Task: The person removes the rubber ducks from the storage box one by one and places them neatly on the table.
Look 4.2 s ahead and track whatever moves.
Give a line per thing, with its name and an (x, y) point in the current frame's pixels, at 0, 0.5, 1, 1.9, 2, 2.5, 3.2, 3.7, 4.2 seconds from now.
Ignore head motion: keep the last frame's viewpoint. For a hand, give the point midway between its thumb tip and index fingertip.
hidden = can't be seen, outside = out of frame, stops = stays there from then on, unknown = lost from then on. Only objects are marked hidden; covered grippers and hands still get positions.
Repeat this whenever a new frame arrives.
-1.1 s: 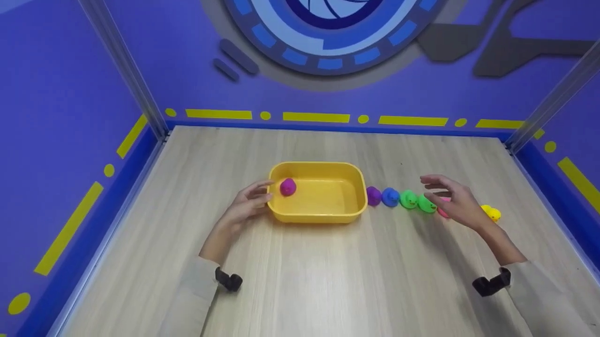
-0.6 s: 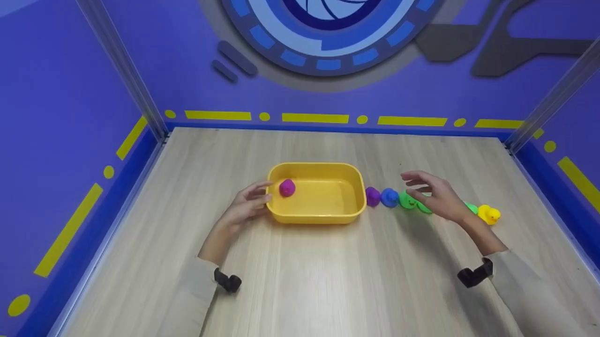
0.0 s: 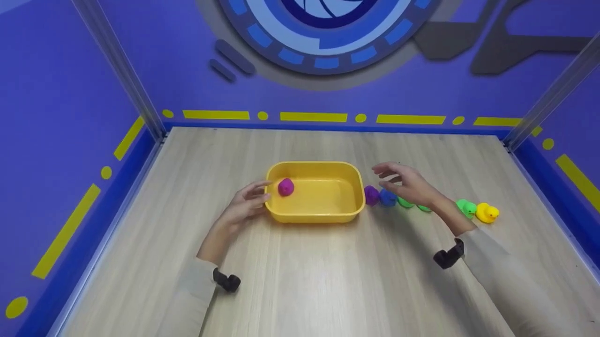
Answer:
magenta rubber duck: (286, 187) (286, 187) (286, 187) (286, 187) (286, 187) (285, 187) (288, 191) (297, 187) (305, 188)
right hand: (379, 181) (350, 176) (328, 179) (290, 192) (289, 192) (287, 192) (289, 197) (295, 193) (304, 194)

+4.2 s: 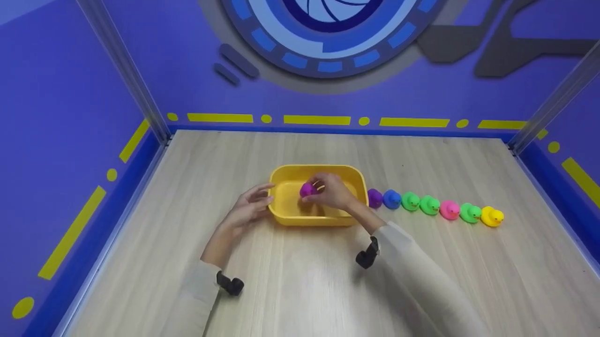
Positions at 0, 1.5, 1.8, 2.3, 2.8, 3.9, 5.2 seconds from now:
magenta rubber duck: (308, 191) (329, 185) (339, 183) (356, 182) (372, 182) (410, 186) (483, 186)
right hand: (307, 197) (328, 189) (338, 188) (357, 184) (372, 185) (410, 190) (483, 191)

